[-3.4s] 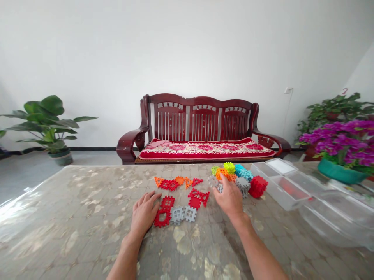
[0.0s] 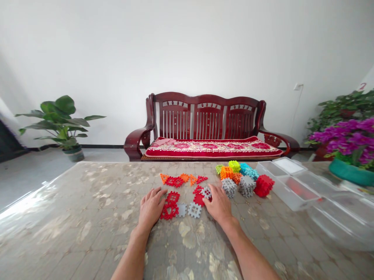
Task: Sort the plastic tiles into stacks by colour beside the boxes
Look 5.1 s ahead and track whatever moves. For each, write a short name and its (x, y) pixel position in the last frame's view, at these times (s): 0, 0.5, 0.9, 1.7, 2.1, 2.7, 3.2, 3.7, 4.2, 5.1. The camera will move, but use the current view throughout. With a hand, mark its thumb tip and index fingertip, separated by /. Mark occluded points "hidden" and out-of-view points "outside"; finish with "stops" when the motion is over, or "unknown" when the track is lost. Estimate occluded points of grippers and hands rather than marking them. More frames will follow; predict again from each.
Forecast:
grey lattice tile: (207, 194) (206, 195) (204, 195) (227, 180) (229, 183) hidden hidden hidden hidden hidden
grey lattice tile: (195, 210) (195, 210) (195, 210) (195, 210) (195, 210) (193, 210) (199, 206) (200, 202) (199, 204) (202, 204)
solid red square tile: (199, 200) (199, 200) (199, 200) (199, 200) (199, 200) (197, 196) (196, 193) stops
right hand: (207, 197)/(209, 185) (207, 198)/(208, 185) (209, 200)/(205, 186) (225, 182)/(232, 173) (227, 185)/(235, 176) (194, 215)/(193, 201) (201, 210)/(196, 204) (201, 207)/(200, 198) (201, 210)/(200, 196) (208, 208)/(205, 192)

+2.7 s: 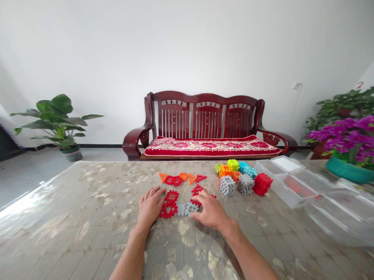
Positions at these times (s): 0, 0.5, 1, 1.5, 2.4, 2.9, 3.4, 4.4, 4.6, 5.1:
grey lattice tile: (192, 208) (197, 204) (199, 201) (198, 203) (202, 202) (230, 179) hidden hidden hidden hidden
solid grey tile: (181, 210) (181, 210) (181, 210) (181, 210) (181, 210) (181, 210) (181, 210) (194, 199) (194, 198) (199, 190)
left hand: (161, 197)/(166, 190) (161, 198)/(165, 190) (161, 197)/(166, 190) (161, 197)/(165, 190) (161, 196)/(166, 189) (161, 196)/(165, 189) (161, 196)/(166, 190) (168, 197)/(171, 190) stops
right hand: (193, 213)/(192, 200) (200, 208)/(195, 202) (200, 205)/(199, 196) (200, 208)/(199, 195) (207, 206)/(204, 191) (232, 181)/(235, 172) (190, 211)/(188, 195) (199, 200)/(197, 192) (195, 204)/(195, 193) (201, 197)/(201, 185)

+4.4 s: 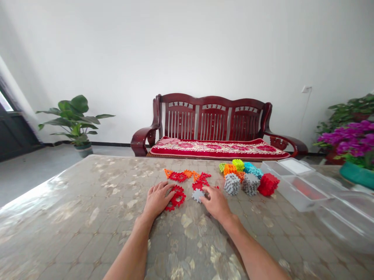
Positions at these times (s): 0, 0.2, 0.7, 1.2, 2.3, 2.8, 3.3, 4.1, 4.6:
solid grey tile: (198, 195) (198, 194) (203, 186) (233, 178) hidden hidden hidden hidden hidden
orange triangle tile: (168, 173) (168, 173) (168, 173) (168, 173) (168, 173) (168, 171) (176, 174) (178, 177) (178, 177)
solid red square tile: (198, 186) (198, 186) (198, 186) (198, 186) (193, 195) stops
red triangle tile: (217, 190) (217, 190) (217, 190) (217, 190) (202, 188) hidden hidden (208, 195) (208, 195)
red polygon lattice tile: (174, 176) (174, 176) (174, 176) (174, 176) (174, 176) (180, 177) (181, 179) (184, 182) (184, 182)
left hand: (173, 192)/(175, 186) (173, 192)/(175, 186) (172, 191)/(174, 186) (173, 191)/(174, 186) (176, 183)/(174, 175) (181, 177)/(181, 171) (191, 183)/(190, 176) (166, 186)/(165, 179) (165, 186)/(165, 179)
right hand: (202, 196)/(201, 189) (199, 200)/(198, 189) (205, 193)/(205, 181) (235, 177)/(238, 174) (207, 185)/(207, 179) (201, 184)/(201, 176) (205, 182)/(204, 175) (201, 180)/(194, 174) (194, 177)/(191, 177)

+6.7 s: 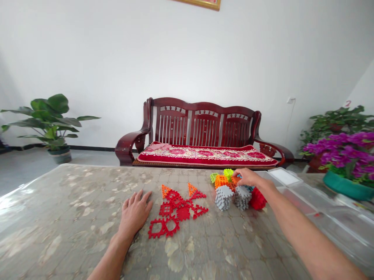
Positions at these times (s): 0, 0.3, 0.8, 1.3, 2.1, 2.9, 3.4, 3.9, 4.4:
orange triangle tile: (192, 189) (192, 189) (192, 189) (188, 187) (235, 179) hidden hidden hidden hidden
orange triangle tile: (165, 191) (165, 191) (165, 191) (165, 191) (165, 191) (165, 191) (163, 189) (181, 181) (182, 185)
right hand: (239, 184)/(233, 178) (241, 178)/(234, 173) (205, 185)/(200, 184) (189, 192)/(188, 187) (240, 183)/(234, 177) (193, 186)/(188, 185) (165, 192)/(165, 190) (184, 180)/(181, 183) (186, 188)/(183, 184)

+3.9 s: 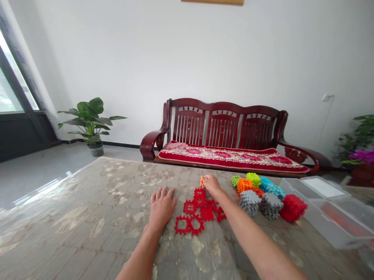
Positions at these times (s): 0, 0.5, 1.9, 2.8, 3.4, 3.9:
orange triangle tile: (202, 181) (202, 185) (185, 189) (256, 177) hidden hidden
right hand: (205, 180)/(201, 183) (207, 188)/(204, 184) (191, 191)/(185, 185) (266, 182)/(257, 170) (271, 182)/(263, 178) (228, 223)/(220, 207)

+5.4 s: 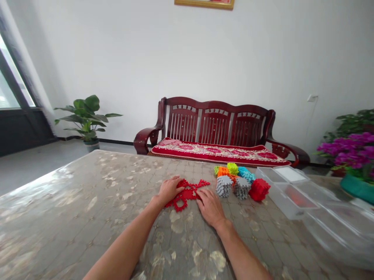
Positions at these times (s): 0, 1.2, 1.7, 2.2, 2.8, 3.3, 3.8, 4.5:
red lattice tile: (192, 187) (192, 187) (192, 187) (196, 194) (199, 203) (259, 213) (261, 207) (267, 211)
left hand: (182, 188)/(184, 181) (185, 183)/(185, 180) (183, 182)/(185, 183) (194, 189)/(194, 183) (189, 188)/(187, 181) (158, 183)/(159, 178) (159, 184)/(161, 181) (160, 185)/(162, 182)
right hand: (198, 200)/(195, 192) (199, 200)/(195, 192) (199, 200)/(195, 192) (199, 199)/(202, 182) (200, 212)/(198, 193) (257, 212)/(263, 202) (256, 202)/(260, 192) (239, 184)/(251, 176)

